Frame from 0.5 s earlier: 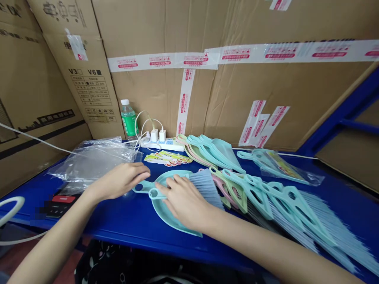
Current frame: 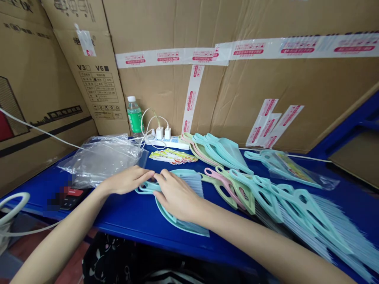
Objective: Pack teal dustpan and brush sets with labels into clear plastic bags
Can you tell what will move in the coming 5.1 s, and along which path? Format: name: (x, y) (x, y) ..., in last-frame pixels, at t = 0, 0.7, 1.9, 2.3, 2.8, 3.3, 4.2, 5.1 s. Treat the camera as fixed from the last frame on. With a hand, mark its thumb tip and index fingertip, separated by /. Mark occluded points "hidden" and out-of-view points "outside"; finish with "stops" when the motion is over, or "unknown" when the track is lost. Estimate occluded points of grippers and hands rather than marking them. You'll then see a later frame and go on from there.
teal dustpan: (178, 200) (179, 199) (186, 203) (185, 204) stops
teal hand brush: (175, 194) (177, 196) (185, 200) (184, 201) stops
left hand: (156, 172)/(151, 185) (156, 181)/(153, 190) (168, 183)/(167, 189) (167, 186)/(165, 191) (166, 188)/(166, 192) (166, 188)/(165, 192) (162, 187)/(163, 191) (183, 165)/(191, 164)
right hand: (155, 192)/(152, 181) (202, 178)/(199, 177) (178, 229)/(168, 192) (179, 230)/(168, 195) (178, 229)/(168, 194) (179, 230)/(169, 196) (180, 218)/(177, 182) (207, 184)/(195, 185)

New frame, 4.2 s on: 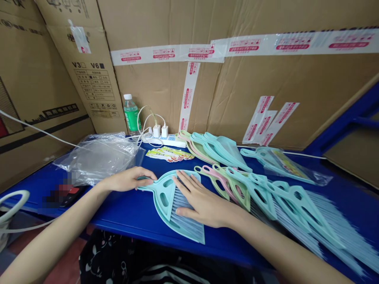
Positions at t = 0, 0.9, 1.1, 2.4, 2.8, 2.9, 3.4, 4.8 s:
colorful paper label: hidden hidden hidden (177, 178) (179, 187) (180, 189) (184, 202) (187, 203)
left hand: (156, 184)/(158, 188) (179, 163)/(187, 162) (181, 163)/(190, 164) (178, 185)/(180, 192) (179, 202)/(182, 211) (179, 206)/(183, 214) (181, 220)/(183, 230) (185, 224)/(189, 237)
right hand: (173, 213)/(172, 179) (201, 181)/(190, 182) (199, 178)/(193, 183) (198, 174)/(197, 179) (201, 176)/(197, 179) (200, 176)/(197, 180) (200, 178)/(195, 181) (198, 175)/(197, 181)

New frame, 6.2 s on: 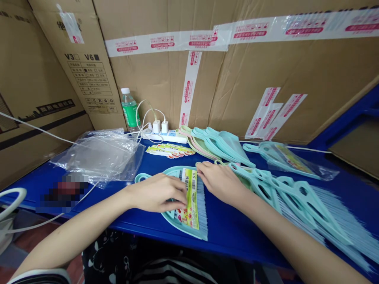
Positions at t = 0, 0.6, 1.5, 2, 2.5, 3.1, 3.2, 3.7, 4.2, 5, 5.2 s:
left hand: (186, 208)/(184, 211) (185, 207)/(185, 212) (186, 206)/(186, 213) (185, 206)/(186, 213) (186, 207)/(187, 213) (185, 210)/(186, 213) (185, 210)/(185, 212) (185, 213)/(196, 206) (187, 217)/(198, 207) (192, 236)/(195, 216) (193, 236)/(196, 215)
right hand: (199, 171)/(199, 176) (202, 172)/(200, 176) (208, 172)/(204, 177) (204, 173)/(200, 176) (202, 172)/(199, 177) (207, 173)/(203, 177) (207, 173)/(203, 176) (204, 171)/(202, 174) (195, 185)/(190, 175) (197, 183)/(189, 175) (195, 188)/(187, 176)

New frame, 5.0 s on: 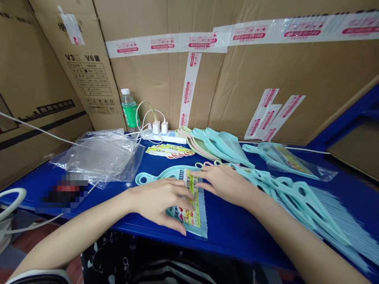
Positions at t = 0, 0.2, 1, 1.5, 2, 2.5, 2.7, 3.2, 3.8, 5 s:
left hand: (191, 236)/(195, 217) (192, 236)/(195, 216) (168, 175)/(167, 171) (169, 174)/(171, 172) (170, 175)/(172, 171) (167, 174)/(171, 171) (166, 174)/(171, 171) (164, 172)/(168, 171) (163, 173)/(168, 170) (184, 204)/(188, 185)
right hand: (197, 183)/(189, 176) (195, 188)/(187, 177) (207, 172)/(200, 167) (207, 167)/(201, 169) (209, 167)/(203, 171) (205, 167)/(202, 171) (208, 167)/(204, 171) (199, 172)/(196, 174) (199, 171)/(197, 174) (202, 171)/(200, 174)

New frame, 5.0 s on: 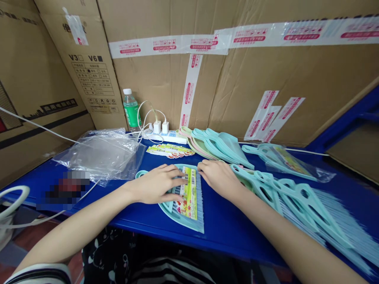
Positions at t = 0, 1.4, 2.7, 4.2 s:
left hand: (184, 202)/(188, 184) (184, 201)/(188, 186) (184, 201)/(188, 186) (187, 231)/(193, 206)

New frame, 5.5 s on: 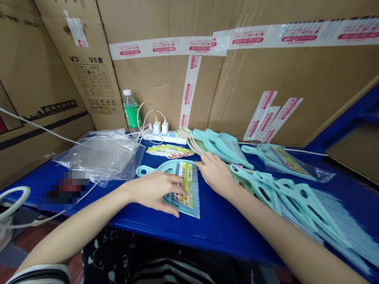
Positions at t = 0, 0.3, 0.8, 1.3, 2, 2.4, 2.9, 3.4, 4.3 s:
colorful paper label: (184, 185) (185, 185) (185, 185) (185, 185) (184, 187) (183, 186) (183, 186) (184, 184) (185, 177)
left hand: (180, 220)/(188, 200) (180, 219)/(188, 200) (182, 219)/(188, 201) (180, 218)/(188, 201) (141, 155)/(138, 150) (131, 157)/(128, 152) (130, 158)/(130, 156) (128, 162)/(135, 158) (141, 157)/(145, 163)
right hand: (201, 166)/(197, 167) (199, 162)/(196, 166) (198, 162)/(194, 166) (198, 168)/(196, 170) (180, 189)/(175, 170) (175, 220)/(166, 185) (174, 220)/(164, 195) (175, 215)/(161, 196) (176, 205)/(158, 194)

